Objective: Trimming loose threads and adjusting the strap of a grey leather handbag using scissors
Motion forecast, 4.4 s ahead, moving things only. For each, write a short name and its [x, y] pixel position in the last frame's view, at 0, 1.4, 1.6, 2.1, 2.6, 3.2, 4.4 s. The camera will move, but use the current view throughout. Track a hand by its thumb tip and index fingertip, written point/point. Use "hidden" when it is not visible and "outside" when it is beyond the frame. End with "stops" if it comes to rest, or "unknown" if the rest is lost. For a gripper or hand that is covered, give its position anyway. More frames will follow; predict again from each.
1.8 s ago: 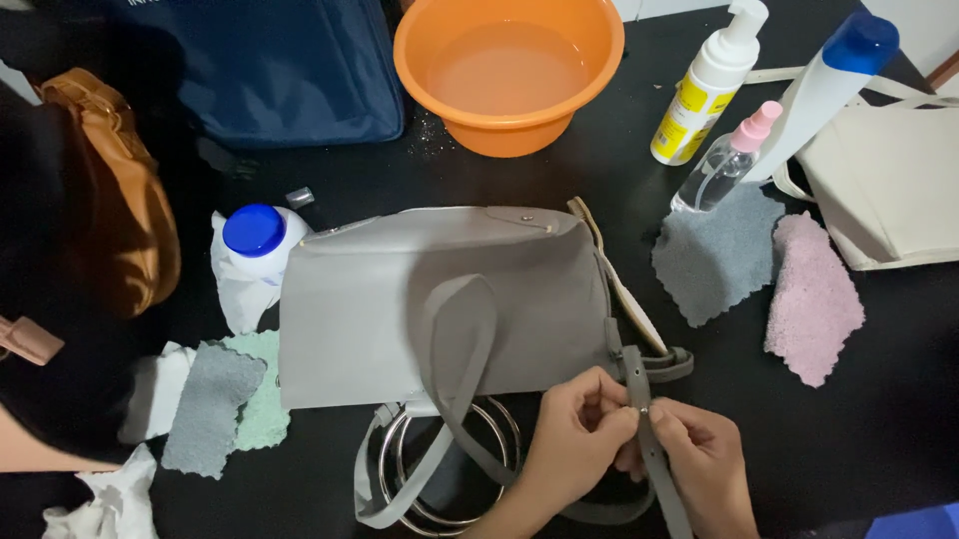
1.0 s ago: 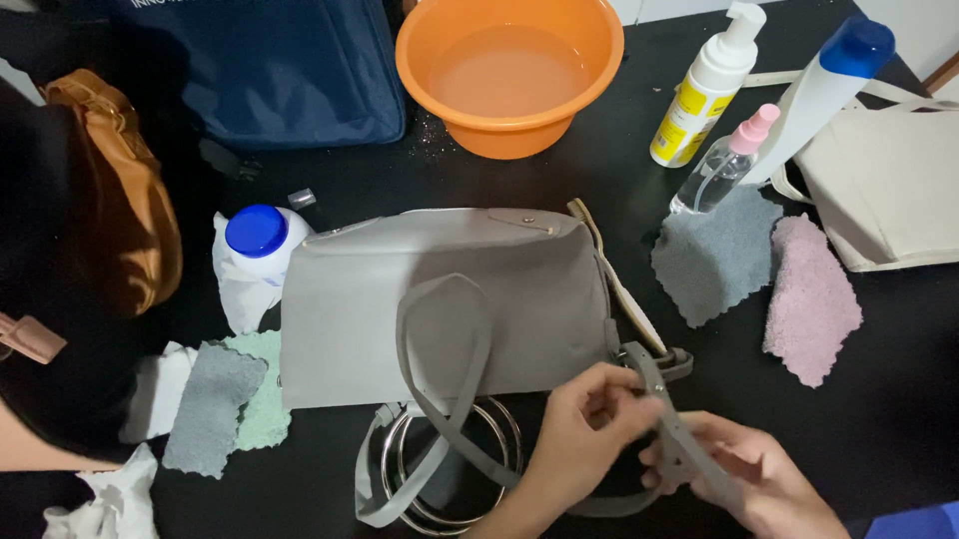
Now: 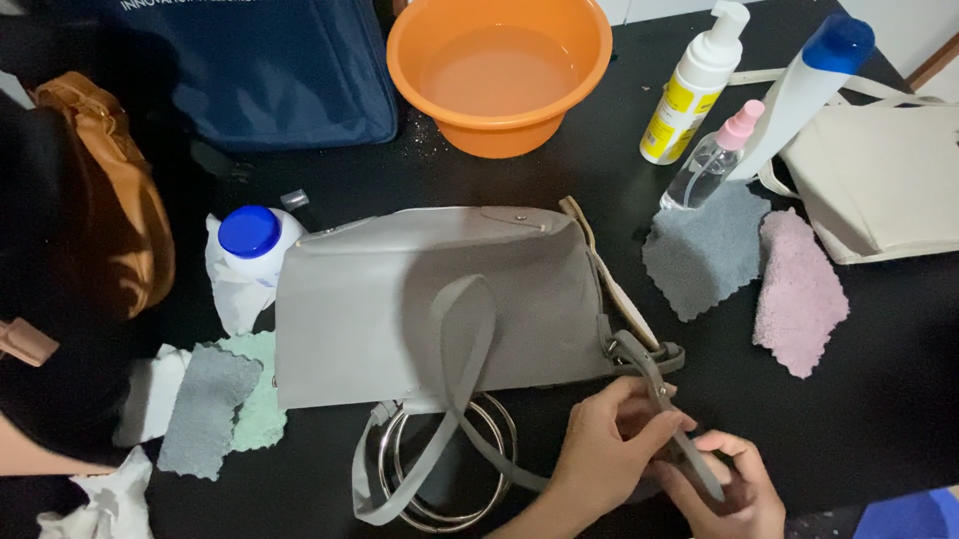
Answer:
left hand: [679, 415]/[676, 397] [683, 419]/[671, 345] [677, 410]/[666, 339] [662, 407]/[666, 333] [676, 427]/[692, 412] [696, 489]/[626, 462] [690, 501]/[660, 515]
right hand: [657, 467]/[687, 445] [662, 481]/[704, 447] [661, 477]/[700, 441] [658, 475]/[685, 467] [662, 460]/[690, 440] [663, 458]/[645, 461] [683, 420]/[644, 412]

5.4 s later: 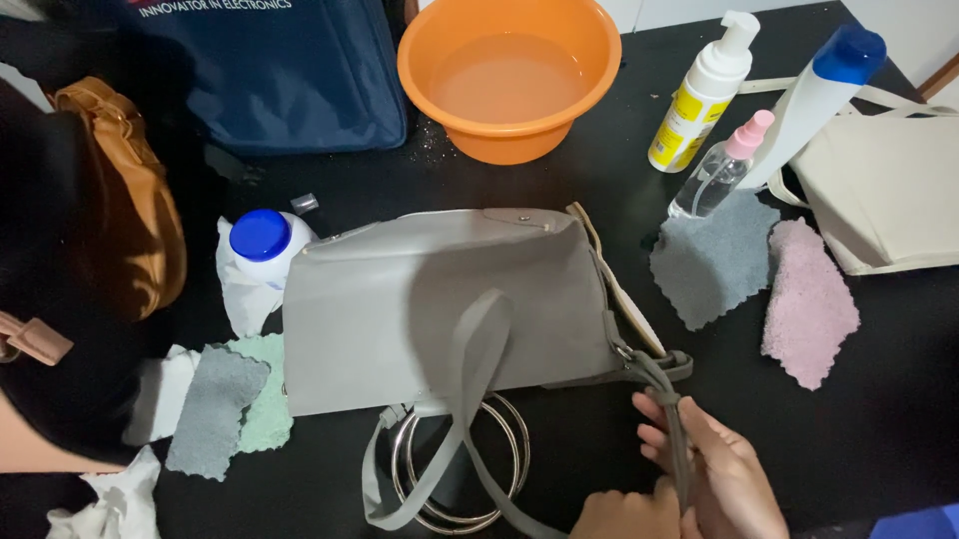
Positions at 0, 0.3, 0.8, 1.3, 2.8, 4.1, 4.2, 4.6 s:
left hand: [689, 509]/[665, 515] [691, 516]/[666, 494] [693, 527]/[670, 518] [698, 526]/[670, 524] [610, 506]/[594, 504] [668, 359]/[655, 365] [671, 354]/[650, 365] [664, 350]/[649, 356]
right hand: [687, 401]/[649, 397] [685, 396]/[637, 399] [652, 372]/[640, 392] [646, 355]/[635, 386] [733, 410]/[716, 451] [684, 378]/[669, 394] [683, 380]/[674, 405] [704, 388]/[660, 392]

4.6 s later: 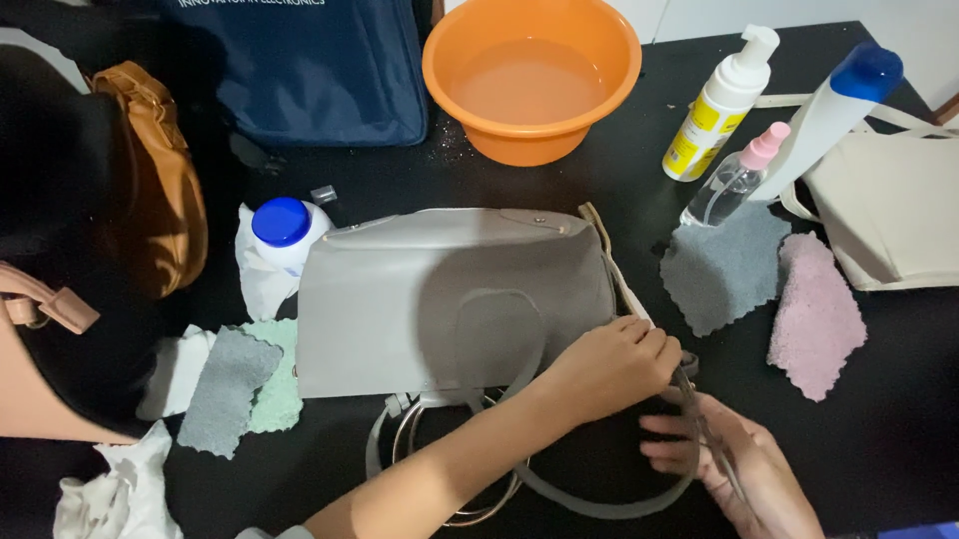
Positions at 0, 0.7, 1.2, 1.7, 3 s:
left hand: [669, 354]/[654, 360] [647, 352]/[650, 360] [643, 354]/[651, 361] [652, 362]/[652, 364] [444, 497]/[447, 482]
right hand: [707, 394]/[663, 397] [729, 386]/[651, 373] [712, 376]/[657, 393] [718, 375]/[668, 391] outside/[508, 473]

